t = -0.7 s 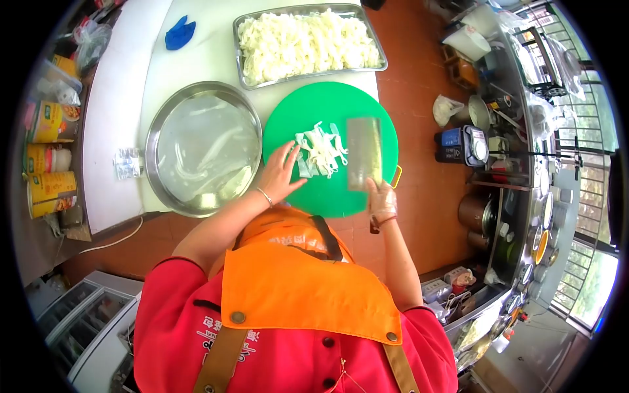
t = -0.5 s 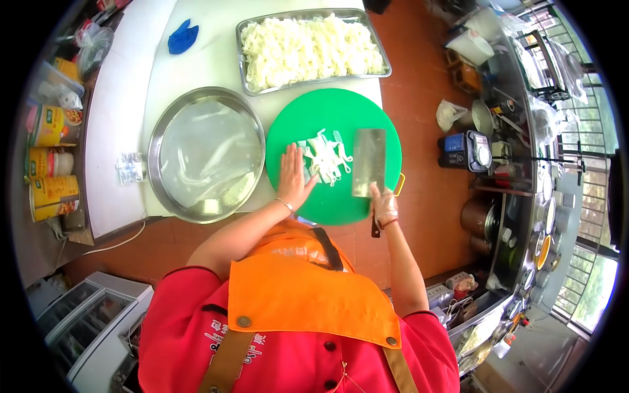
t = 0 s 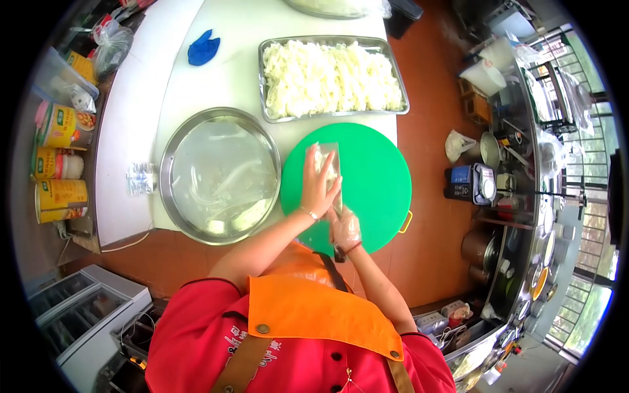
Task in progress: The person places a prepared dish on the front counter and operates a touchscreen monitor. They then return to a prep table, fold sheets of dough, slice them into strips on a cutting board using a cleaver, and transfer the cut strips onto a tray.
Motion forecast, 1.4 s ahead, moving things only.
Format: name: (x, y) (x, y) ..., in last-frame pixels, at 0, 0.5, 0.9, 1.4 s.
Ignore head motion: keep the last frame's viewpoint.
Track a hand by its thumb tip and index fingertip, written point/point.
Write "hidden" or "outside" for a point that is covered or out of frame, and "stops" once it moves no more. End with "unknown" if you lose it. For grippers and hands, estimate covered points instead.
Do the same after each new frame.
steel cleaver: (329, 180) (379, 116) (372, 160) (370, 156)
left hand: (340, 178)/(332, 153) (326, 91)/(326, 74) (218, 164)/(212, 150) (209, 141)/(204, 139)
right hand: (328, 209)/(331, 211) (381, 144)/(385, 151) (396, 188)/(394, 166) (389, 179)/(396, 161)

